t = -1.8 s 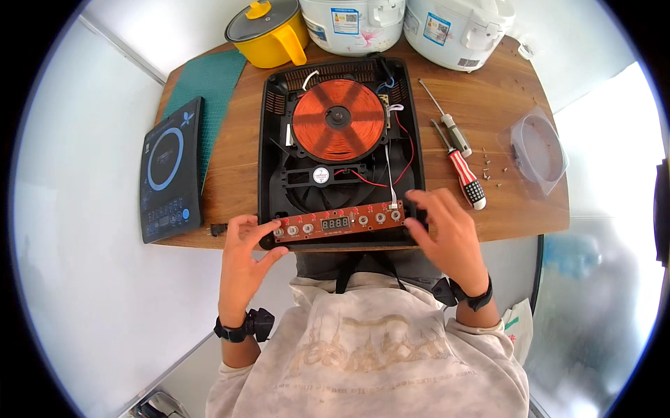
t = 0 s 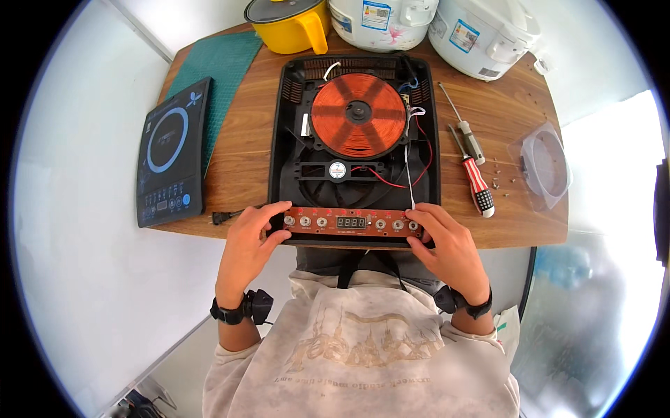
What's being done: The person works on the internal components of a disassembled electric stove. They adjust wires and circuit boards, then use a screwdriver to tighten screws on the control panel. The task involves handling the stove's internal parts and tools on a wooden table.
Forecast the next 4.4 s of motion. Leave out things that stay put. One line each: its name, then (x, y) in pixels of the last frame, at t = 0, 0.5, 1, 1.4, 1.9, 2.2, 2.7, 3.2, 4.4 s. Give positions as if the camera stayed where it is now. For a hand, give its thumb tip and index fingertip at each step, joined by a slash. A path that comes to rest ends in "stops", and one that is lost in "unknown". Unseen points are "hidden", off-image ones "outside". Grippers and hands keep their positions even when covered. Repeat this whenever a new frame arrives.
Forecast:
red control circuit board: (353, 223) (353, 225) (350, 224) (353, 222) (371, 217) (371, 217) (383, 218) (373, 220) (360, 222)
small metal screw: hidden hidden hidden hidden hidden hidden hidden (557, 180) (463, 259)
left hand: (288, 237)/(287, 204) (277, 240)/(276, 207) (265, 245)/(265, 214) (275, 240)/(277, 206) (333, 226)/(342, 198) (441, 227)/(450, 210) (547, 261)/(560, 245) (512, 254)/(525, 233) (440, 265)/(452, 243)
right hand: (412, 239)/(411, 215) (408, 243)/(404, 219) (395, 248)/(390, 225) (410, 246)/(405, 217) (517, 224)/(521, 201) (579, 206)/(581, 197) (578, 181)/(577, 179) (560, 180)/(559, 180) (466, 269)/(465, 263)

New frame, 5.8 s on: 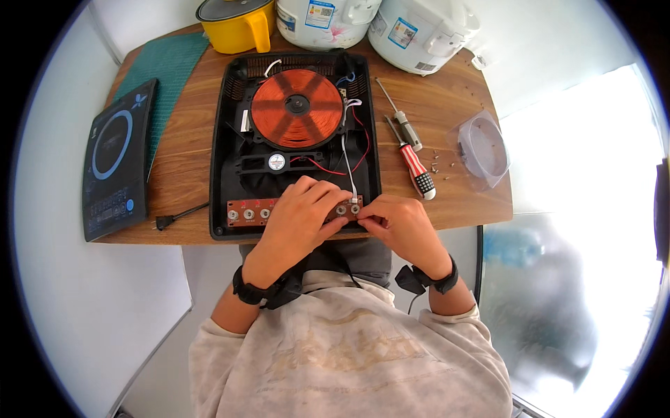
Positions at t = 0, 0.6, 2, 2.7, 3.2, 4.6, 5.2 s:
gray-handled screwdriver: (401, 118) (401, 118) (401, 118) (401, 118) (401, 118) (394, 114) (441, 212)
left hand: (340, 222)/(348, 196) (329, 228)/(336, 203) (327, 233)/(333, 208) (327, 230)/(332, 206) (325, 229)/(331, 205) (315, 231)/(324, 214) (341, 223)/(349, 209)
right hand: (365, 221)/(363, 217) (354, 229)/(353, 221) (352, 233)/(352, 224) (352, 232)/(351, 224) (348, 231)/(348, 224) (402, 129)/(415, 124) (467, 211)/(469, 196)

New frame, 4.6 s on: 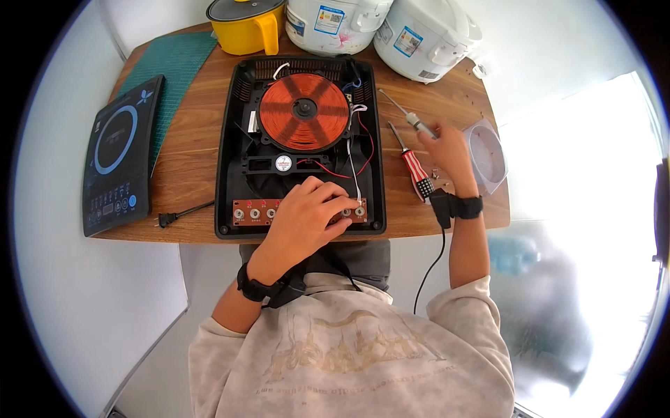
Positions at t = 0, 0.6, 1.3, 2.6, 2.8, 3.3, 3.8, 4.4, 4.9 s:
red control circuit board: (299, 212) (327, 208) (323, 213) (306, 221) (302, 221) (316, 224) (320, 231) (325, 239) (330, 244)
gray-handled screwdriver: (412, 119) (462, 205) (453, 205) (428, 222) (424, 222) (446, 231) (457, 254) (472, 259) (481, 273)
left hand: (345, 221)/(356, 205) (368, 215)/(377, 202) (367, 220)/(374, 206) (354, 231)/(362, 218) (350, 231)/(360, 217) (363, 233)/(373, 219) unknown
right hand: (420, 133)/(431, 129) (481, 205)/(482, 192) (473, 205)/(471, 190) (451, 221)/(450, 204) (450, 222)/(449, 204) (468, 232)/(466, 217) (456, 242)/(467, 227) (476, 247)/(488, 239) (480, 259)/(493, 252)

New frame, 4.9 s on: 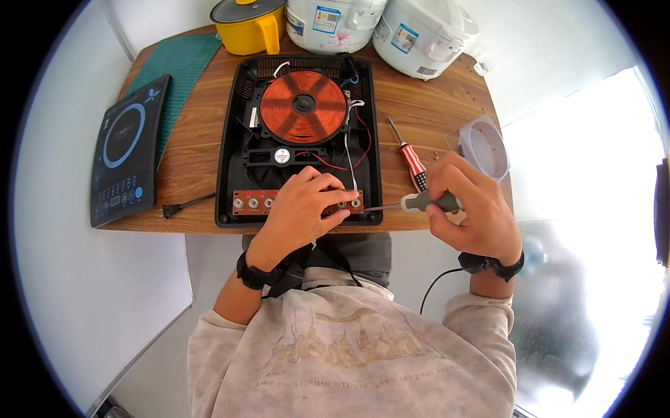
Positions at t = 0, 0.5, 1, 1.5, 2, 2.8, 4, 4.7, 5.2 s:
red control circuit board: (297, 203) (286, 209) (291, 208) (289, 209) (284, 212) (275, 216) (258, 222) stops
gray-handled screwdriver: (411, 203) (397, 210) (404, 210) (398, 211) (387, 216) (355, 226) (317, 228) (311, 221) (315, 218)
left hand: (345, 214)/(355, 197) (335, 220)/(344, 204) (338, 219)/(347, 202) (338, 220)/(347, 202) (332, 223)/(341, 206) (325, 229)/(332, 211) (306, 235)/(314, 218) stops
right hand: (431, 207)/(440, 195) (420, 212)/(423, 197) (428, 213)/(432, 199) (418, 218)/(417, 209) (411, 223)/(408, 215) (399, 231)/(365, 210) (322, 233)/(317, 200) (295, 205)/(330, 183) (328, 197)/(324, 170)

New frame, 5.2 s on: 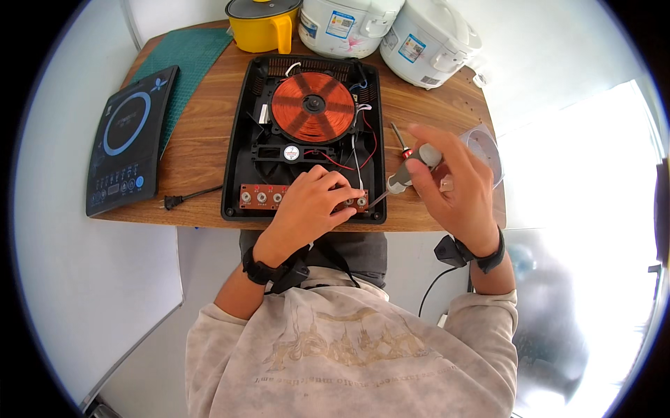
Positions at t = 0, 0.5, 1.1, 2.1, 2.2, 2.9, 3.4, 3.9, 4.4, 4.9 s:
red control circuit board: (304, 198) (310, 193) (305, 198) (323, 173) (321, 172) (318, 175) (315, 178) stops
gray-handled screwdriver: (399, 182) (406, 185) (409, 201) (432, 169) (428, 168) (423, 173) (422, 179) (417, 160) (412, 167) (406, 172)
left hand: (351, 211)/(360, 196) (356, 208)/(365, 191) (353, 212)/(361, 195) (368, 189)/(372, 171) (365, 188)/(369, 170) unknown
right hand: (411, 165)/(413, 141) (424, 187)/(432, 162) (407, 205)/(425, 181) (442, 175)/(448, 153) (437, 174)/(443, 151) (433, 184)/(440, 157) (444, 195)/(448, 168) (441, 162)/(440, 138) (437, 171)/(432, 144) (405, 182)/(408, 161)

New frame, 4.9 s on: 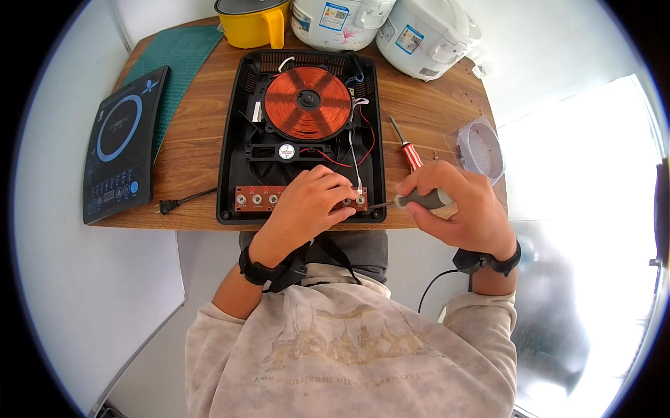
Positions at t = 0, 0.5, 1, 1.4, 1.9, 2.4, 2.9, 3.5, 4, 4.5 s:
gray-handled screwdriver: (407, 200) (430, 190) (431, 192) (434, 187) (439, 174) (432, 184) (431, 188) (431, 188) (430, 189) (434, 181)
right hand: (407, 210)/(410, 189) (437, 191)/(454, 175) (438, 194)/(455, 178) (440, 185)/(457, 170) (445, 161)/(462, 151) (438, 173)/(453, 161) (436, 178)/(451, 165) (440, 180)/(454, 167) (437, 181)/(450, 167) (440, 169)/(454, 156)

